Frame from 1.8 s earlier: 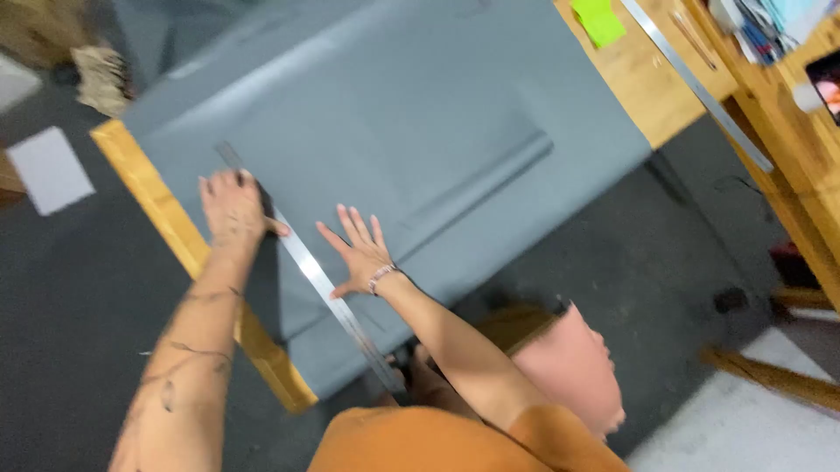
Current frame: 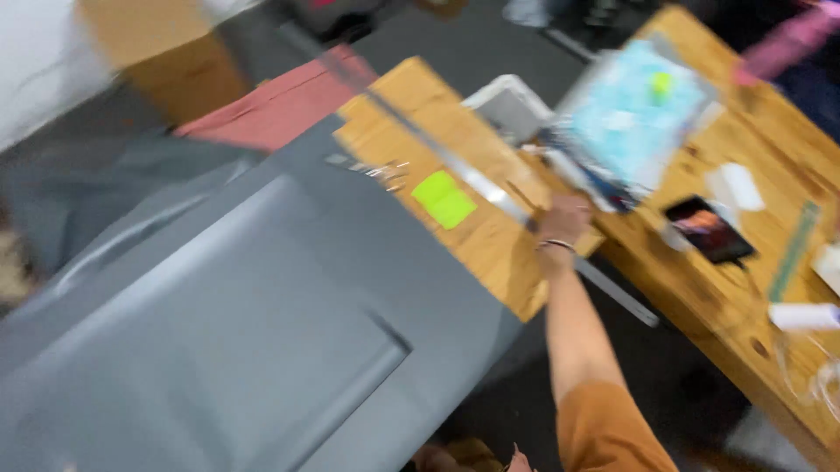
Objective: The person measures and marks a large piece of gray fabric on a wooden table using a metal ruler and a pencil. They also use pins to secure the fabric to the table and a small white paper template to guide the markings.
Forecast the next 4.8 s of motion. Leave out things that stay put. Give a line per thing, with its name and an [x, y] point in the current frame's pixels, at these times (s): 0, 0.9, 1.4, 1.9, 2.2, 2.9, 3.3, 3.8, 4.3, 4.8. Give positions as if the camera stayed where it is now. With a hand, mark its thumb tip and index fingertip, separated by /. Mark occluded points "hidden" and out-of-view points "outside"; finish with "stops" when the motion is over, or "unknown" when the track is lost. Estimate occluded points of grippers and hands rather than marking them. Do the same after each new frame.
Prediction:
orange pen with clear cap: [546, 181] outside outside outside outside outside outside outside outside outside
left hand: outside/[83, 437] outside/[114, 456] outside outside outside outside outside outside outside outside
right hand: [550, 204]/[564, 200] outside outside outside outside outside outside outside outside outside/[6, 457]

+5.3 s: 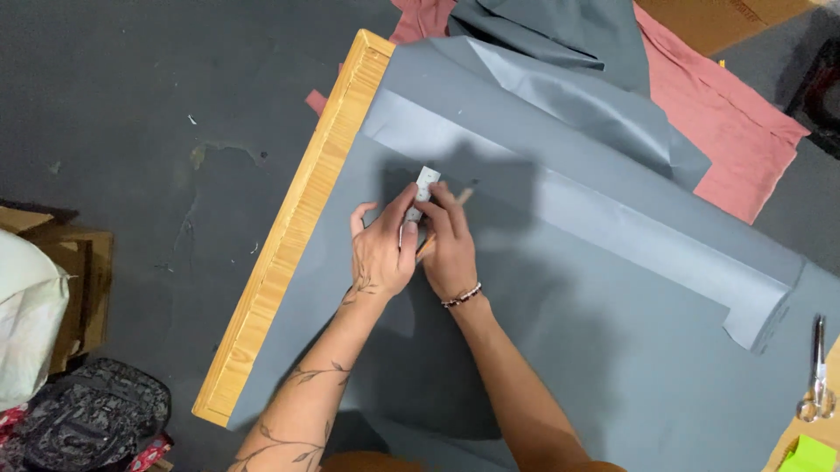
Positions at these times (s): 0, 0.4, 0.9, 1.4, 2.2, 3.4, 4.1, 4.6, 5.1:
short metal ruler: [416, 210] [421, 198] [421, 191] [421, 189] [421, 191] [366, 316] [357, 340] [438, 296] [471, 317]
orange pen with clear cap: [428, 241] [533, 153] [491, 160] [489, 157] [487, 161] [527, 133] [530, 128] [531, 127] [534, 119]
left hand: [412, 222]/[417, 187] [413, 216]/[425, 198] [418, 213]/[427, 196] [416, 212]/[428, 195] [415, 213]/[427, 196] [371, 354]/[344, 325] [321, 449]/[329, 440] [444, 371]/[447, 371] [486, 395]/[451, 392]
right hand: [430, 218]/[419, 204] [498, 150]/[494, 152] [455, 154]/[464, 156] [454, 160]/[462, 158] [454, 161]/[460, 162] [491, 142]/[500, 144] [493, 149]/[502, 148] [495, 148]/[503, 147] [505, 140]/[509, 145]

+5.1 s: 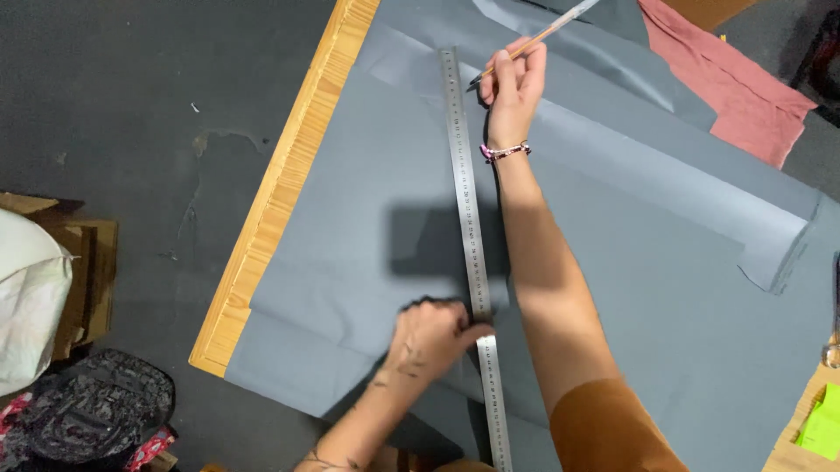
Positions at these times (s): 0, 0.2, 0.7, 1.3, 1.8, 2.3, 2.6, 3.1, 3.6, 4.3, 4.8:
short metal ruler: [475, 262] [470, 267] [470, 267] [470, 267] [470, 267] [470, 267] [470, 267] [470, 267] [522, 270] [535, 199] [535, 199]
orange pen with clear cap: [533, 42] [525, 42] [522, 43] [554, 234] [727, 405] [720, 394] stops
small sewing pin: hidden hidden hidden hidden hidden outside hidden hidden hidden [409, 94] [412, 101]
left hand: [492, 330]/[456, 332] [443, 208]/[444, 197] [438, 159]/[434, 117] [443, 169]/[445, 124] [455, 172]/[461, 137] [383, 133]/[364, 167] [444, 167]/[450, 127] [440, 163]/[436, 122] [431, 154]/[427, 114] [417, 148]/[413, 106] [416, 147]/[411, 116]
right hand: [503, 53]/[507, 60] [502, 51]/[504, 61] [502, 50]/[508, 57] [556, 271]/[582, 249] [755, 447]/[754, 447] outside outside [534, 284]/[532, 282] [502, 236]/[502, 242] [412, 91]/[414, 86] [421, 100]/[417, 95]

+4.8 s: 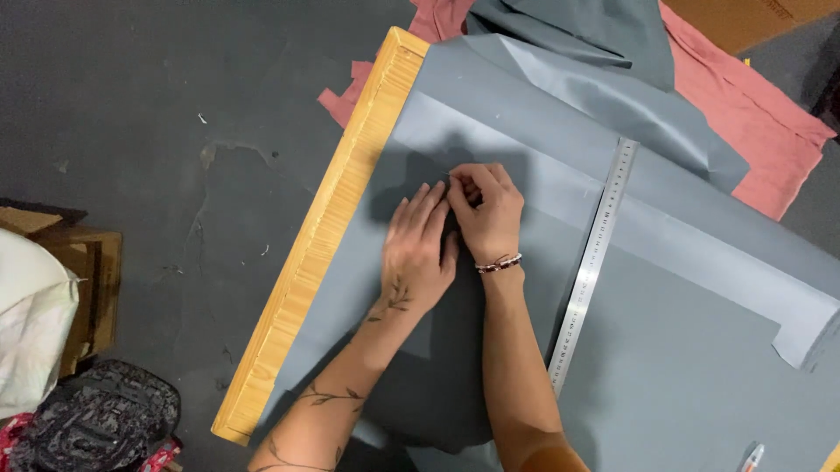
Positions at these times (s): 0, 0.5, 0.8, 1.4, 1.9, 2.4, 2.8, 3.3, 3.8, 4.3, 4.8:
small sewing pin: [449, 181] [446, 175] [446, 175] [445, 173] [449, 167] [440, 165] [433, 164] [433, 163] [433, 168] [438, 168] [427, 156]
large gray fabric: [545, 321] [545, 321] [550, 313] [551, 312] [549, 310] [551, 307] [553, 299] [553, 302] [555, 303] [556, 304] [546, 316]
left hand: [452, 230]/[448, 200] [389, 216]/[381, 185] [406, 239]/[399, 208] [400, 239]/[377, 208] [351, 205]/[349, 199] [402, 166]/[380, 172] [400, 161]/[394, 152] [407, 168]/[408, 157] [417, 167]/[420, 159] [413, 171]/[415, 169] [391, 152]/[382, 135]
right hand: [459, 180]/[455, 176] [458, 181]/[452, 176] [460, 182]/[453, 175] [454, 180]/[451, 176] [461, 170]/[461, 170] [453, 172]/[452, 170] [448, 171]/[445, 172] [448, 172]/[445, 172] [447, 169]/[444, 170] [449, 166]/[450, 168] [512, 165]/[489, 159]

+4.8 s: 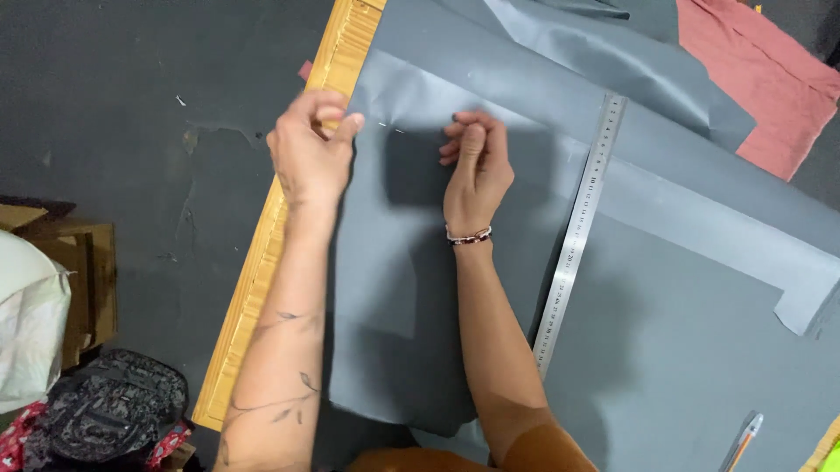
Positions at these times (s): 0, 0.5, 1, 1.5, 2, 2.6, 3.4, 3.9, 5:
short metal ruler: [570, 260] [570, 260] [555, 286] [551, 356] [568, 401] [613, 454] [614, 463] [611, 349] [519, 299]
left hand: [356, 120]/[344, 102] [452, 215]/[435, 158] [480, 249]/[462, 177] [485, 252]/[472, 183] [487, 248]/[475, 185] [492, 254]/[479, 189] [489, 255]/[480, 187] [496, 255]/[484, 188] [491, 248]/[480, 183]
right hand: [483, 126]/[459, 122] [512, 141]/[477, 139] [534, 287]/[570, 277] [557, 372]/[589, 356] [558, 433]/[597, 424] outside outside [600, 431]/[632, 423] [586, 468]/outside

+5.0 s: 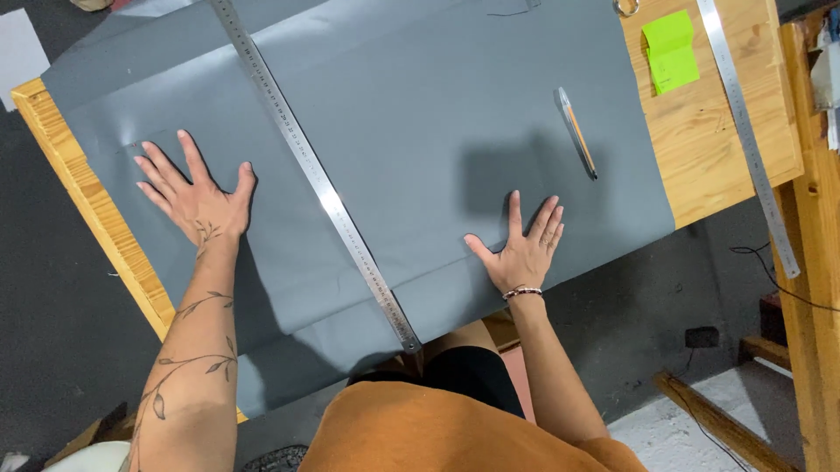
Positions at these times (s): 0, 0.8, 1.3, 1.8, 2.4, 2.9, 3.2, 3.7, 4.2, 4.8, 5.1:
short metal ruler: [315, 174] [315, 174] [315, 174] [320, 194] [462, 193] [530, 258] [584, 259] [528, 192] [529, 202] [516, 177] [518, 183]
left hand: [245, 163]/[179, 131] [336, 146]/[327, 102] [496, 190]/[506, 163] [486, 194]/[494, 162] [510, 184]/[495, 174] [496, 164]/[483, 175] [491, 179]/[514, 116] [497, 172]/[500, 163] [529, 196]/[510, 144] stops
right hand: [465, 238]/[519, 193] [468, 242]/[523, 195] [470, 243]/[526, 201] [341, 252]/[337, 218] [491, 269]/[490, 247] [578, 378]/[584, 352] [586, 363]/[604, 339] [538, 245]/[544, 224] [535, 248]/[536, 226] [533, 244]/[539, 232] [534, 247]/[541, 239]

